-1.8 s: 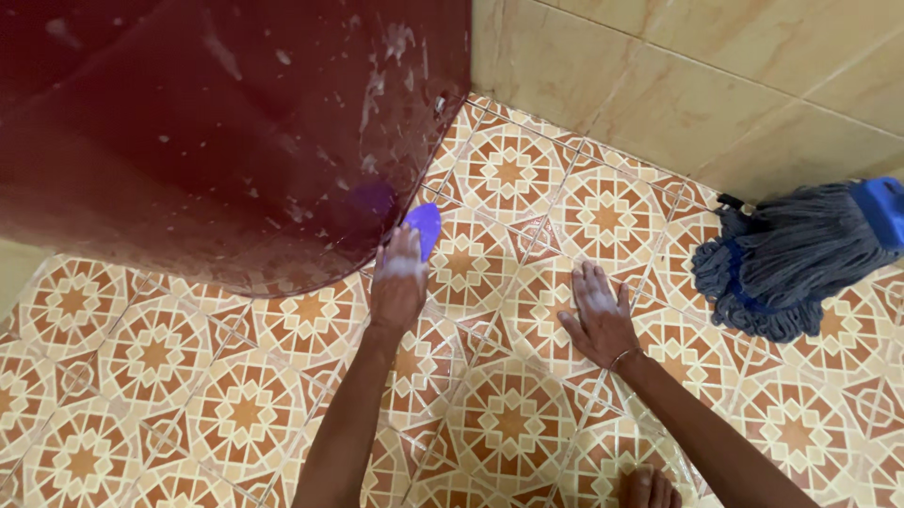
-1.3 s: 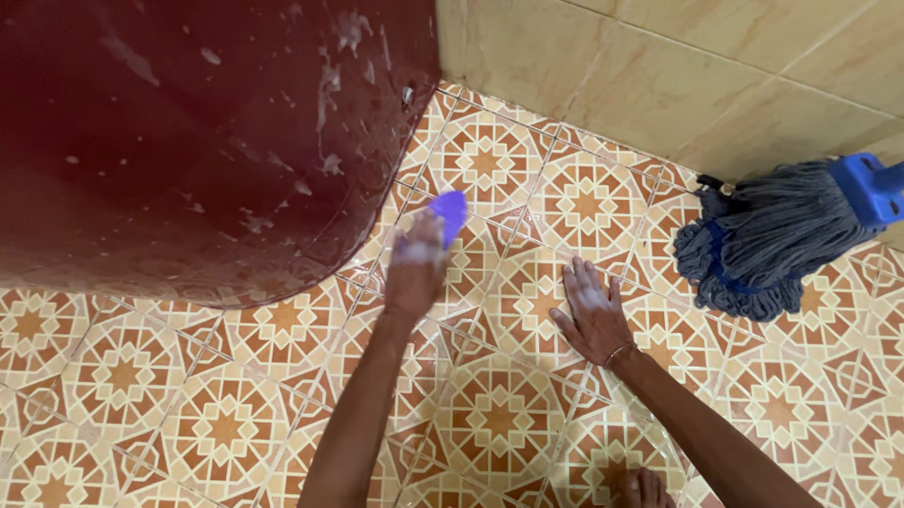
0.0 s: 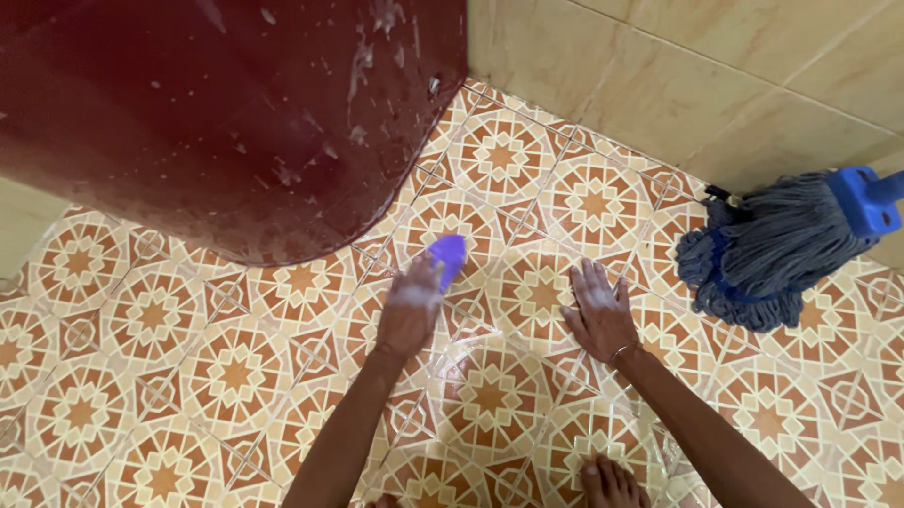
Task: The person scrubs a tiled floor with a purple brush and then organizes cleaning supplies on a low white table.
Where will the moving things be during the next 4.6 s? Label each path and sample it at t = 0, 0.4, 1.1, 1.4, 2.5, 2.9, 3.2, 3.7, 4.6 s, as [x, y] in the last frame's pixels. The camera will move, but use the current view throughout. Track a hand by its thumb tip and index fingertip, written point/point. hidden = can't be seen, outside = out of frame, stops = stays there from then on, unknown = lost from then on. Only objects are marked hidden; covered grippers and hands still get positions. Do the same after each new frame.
purple scrub brush with orange bristles: [442, 265] [438, 253] [431, 217] [424, 196] [361, 286] [357, 318] [382, 299] [453, 369] [321, 378]
left hand: [435, 294]/[438, 260] [437, 282]/[433, 247] [438, 245]/[431, 213] [438, 224]/[425, 192] [379, 317]/[361, 287] [372, 348]/[357, 315] [397, 334]/[383, 301] [456, 408]/[454, 373] [341, 416]/[325, 379]
right hand: [565, 309]/[577, 268] [564, 309]/[577, 268] [563, 308]/[575, 267] [565, 309]/[577, 268] [567, 309]/[578, 267] [563, 307]/[572, 266] [545, 314]/[547, 272] [493, 320]/[490, 275] [465, 339]/[455, 301]

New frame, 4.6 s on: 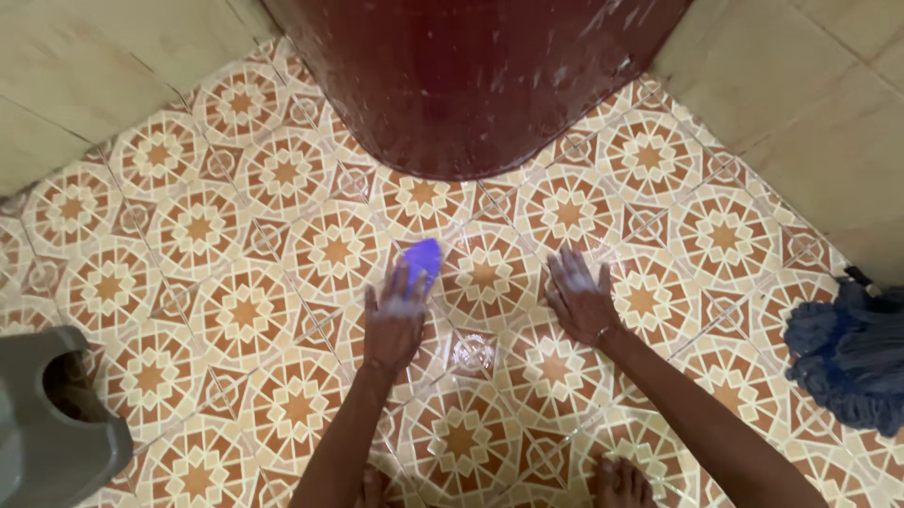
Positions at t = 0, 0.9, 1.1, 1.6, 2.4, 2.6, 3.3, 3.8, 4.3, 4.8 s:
purple scrub brush with orange bristles: [417, 270] [462, 218] [455, 218] [540, 289] [592, 345] [600, 353] [608, 371] [612, 376] [665, 397] [694, 430]
left hand: [420, 309]/[419, 272] [455, 251]/[468, 219] [452, 257]/[461, 220] [527, 319]/[549, 296] [560, 371]/[595, 352] [577, 378]/[608, 362] [590, 392]/[618, 384] [594, 399]/[619, 389] [632, 407]/[689, 413] [662, 439]/[722, 445]
right hand: [550, 293]/[554, 256] [543, 322]/[559, 285] [559, 339]/[576, 302] [587, 368]/[617, 337] [641, 451]/[681, 424] [640, 458]/[684, 432] [648, 462]/[691, 436] [645, 462]/[691, 437] outside/[715, 504] outside

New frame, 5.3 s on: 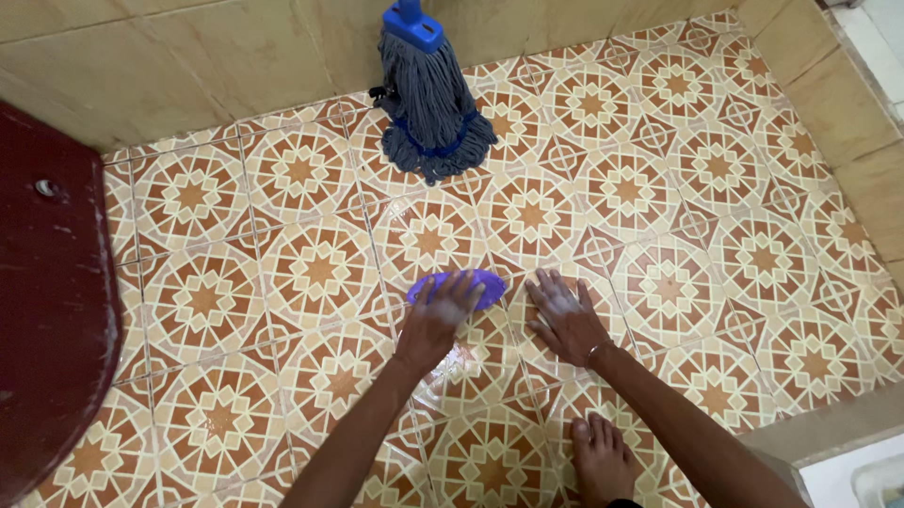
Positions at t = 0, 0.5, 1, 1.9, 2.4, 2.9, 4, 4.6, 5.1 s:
purple scrub brush with orange bristles: [458, 291] [476, 268] [476, 240] [389, 237] [415, 218] [449, 209] [407, 180] [479, 183] [495, 170]
left hand: [452, 314]/[478, 283] [473, 290]/[500, 267] [480, 258]/[484, 229] [413, 254]/[390, 223] [432, 241]/[415, 207] [461, 231]/[446, 197] [428, 200]/[411, 166] [487, 212]/[491, 175] [504, 194]/[510, 162]
right hand: [531, 322]/[532, 281] [535, 313]/[535, 273] [536, 313]/[536, 272] [522, 280]/[526, 238] [517, 260]/[518, 218] [515, 252]/[518, 207] [516, 248]/[519, 204] [530, 249]/[535, 205] [566, 255]/[576, 215]

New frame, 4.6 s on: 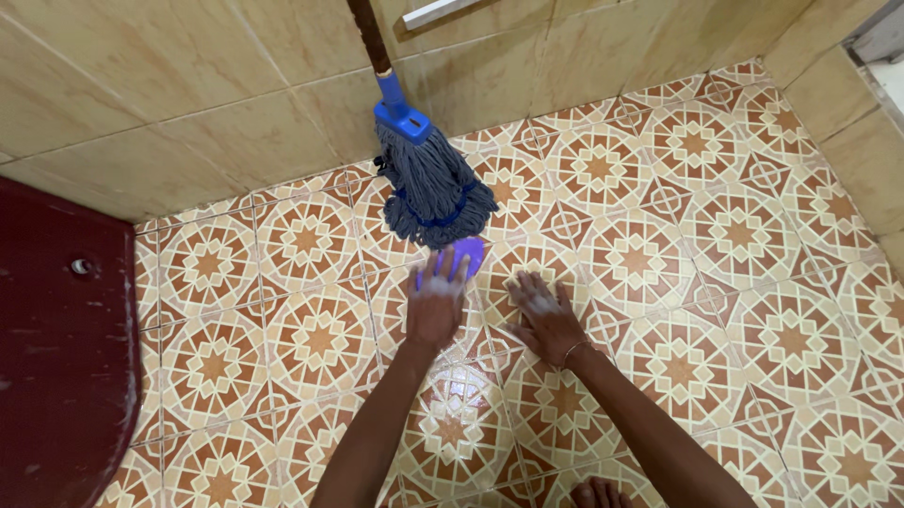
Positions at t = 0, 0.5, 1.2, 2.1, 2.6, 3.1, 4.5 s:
purple scrub brush with orange bristles: [453, 264] [471, 249] [481, 240] [498, 240] [526, 214] [533, 206] [664, 219]
left hand: [461, 292]/[464, 256] [480, 273]/[486, 241] [487, 263]/[494, 236] [493, 264]/[495, 237] [536, 244]/[518, 213] [544, 233]/[530, 210] [635, 267]/[670, 223]
right hand: [508, 326]/[513, 282] [547, 332]/[557, 291] [551, 340]/[559, 293] [567, 312]/[558, 274] [559, 267]/[567, 213] [561, 263]/[570, 212] [673, 309]/[685, 282]

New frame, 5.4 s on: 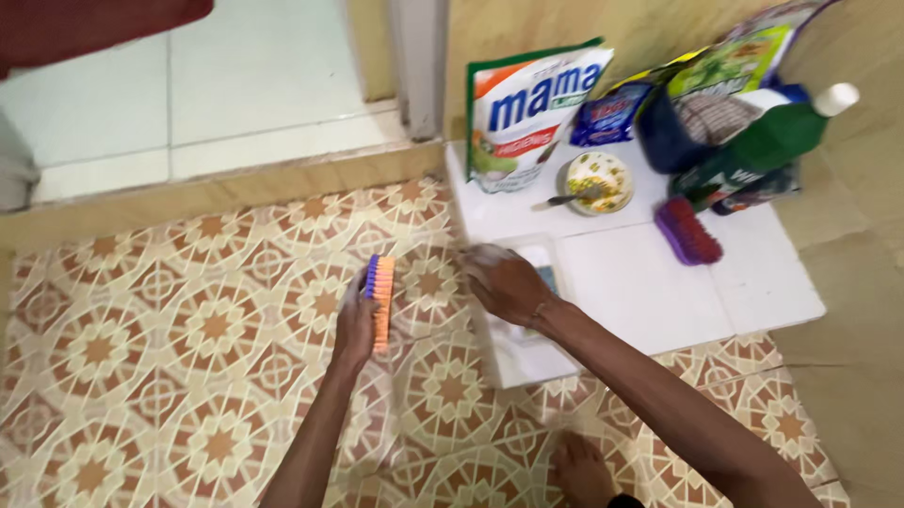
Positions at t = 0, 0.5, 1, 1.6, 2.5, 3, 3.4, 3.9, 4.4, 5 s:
purple scrub brush with orange bristles: [380, 301] [452, 282] [444, 306] [442, 325] stops
Mama Lime soap pouch: [528, 120] [528, 120] [528, 120] [536, 109] [500, 140] [430, 197] [352, 285] [342, 312] [339, 320] [331, 327]
left hand: [371, 299]/[368, 268] [434, 283]/[438, 255] [411, 302]/[415, 293] [493, 139]/[480, 106] [458, 135]/[458, 137] [385, 200]/[387, 195] [312, 294]/[312, 280] [289, 337]/[290, 325] [273, 329]/[281, 328] [252, 318]/[264, 318]
right hand: [470, 281]/[459, 260] [573, 249]/[567, 233] [599, 125]/[635, 79] [593, 121]/[592, 106] [560, 134]/[554, 123] [490, 184]/[478, 167] [410, 266]/[399, 262] [389, 297]/[378, 288] [392, 320]/[375, 274] [372, 345]/[354, 308]

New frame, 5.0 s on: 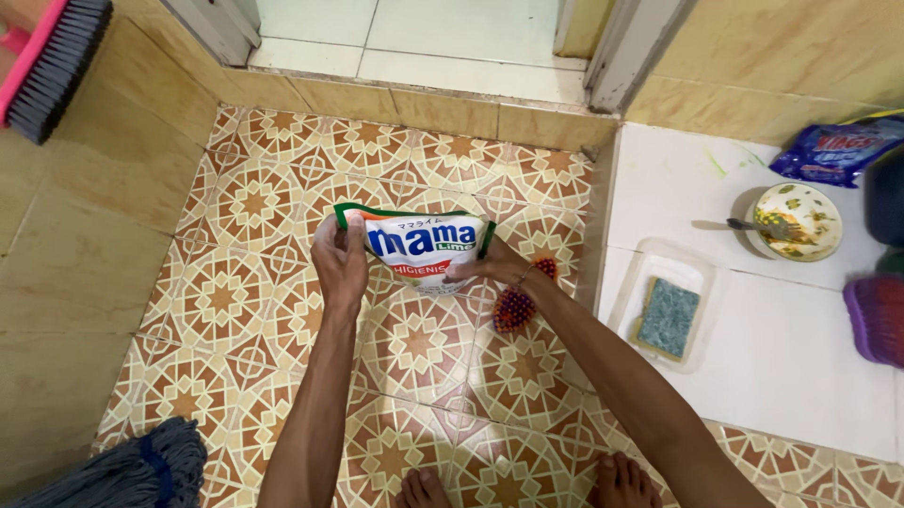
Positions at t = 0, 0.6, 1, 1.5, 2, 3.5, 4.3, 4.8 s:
Mama Lime soap pouch: [420, 248] [428, 253] [429, 266] [429, 296] [420, 306] [523, 132] [696, 63] [712, 47]
left hand: [356, 216]/[365, 221] [365, 216]/[373, 223] [398, 212]/[398, 216] [427, 224]/[421, 226] [429, 224]/[421, 231] [467, 30]/[475, 54] outside [551, 190]/[530, 170]
right hand: [452, 275]/[445, 237] [450, 267]/[448, 255] [439, 285]/[424, 278] [432, 319]/[410, 319] [426, 326]/[403, 332] [595, 157]/[586, 163] [815, 40]/[805, 68] [768, 145]/[781, 123]

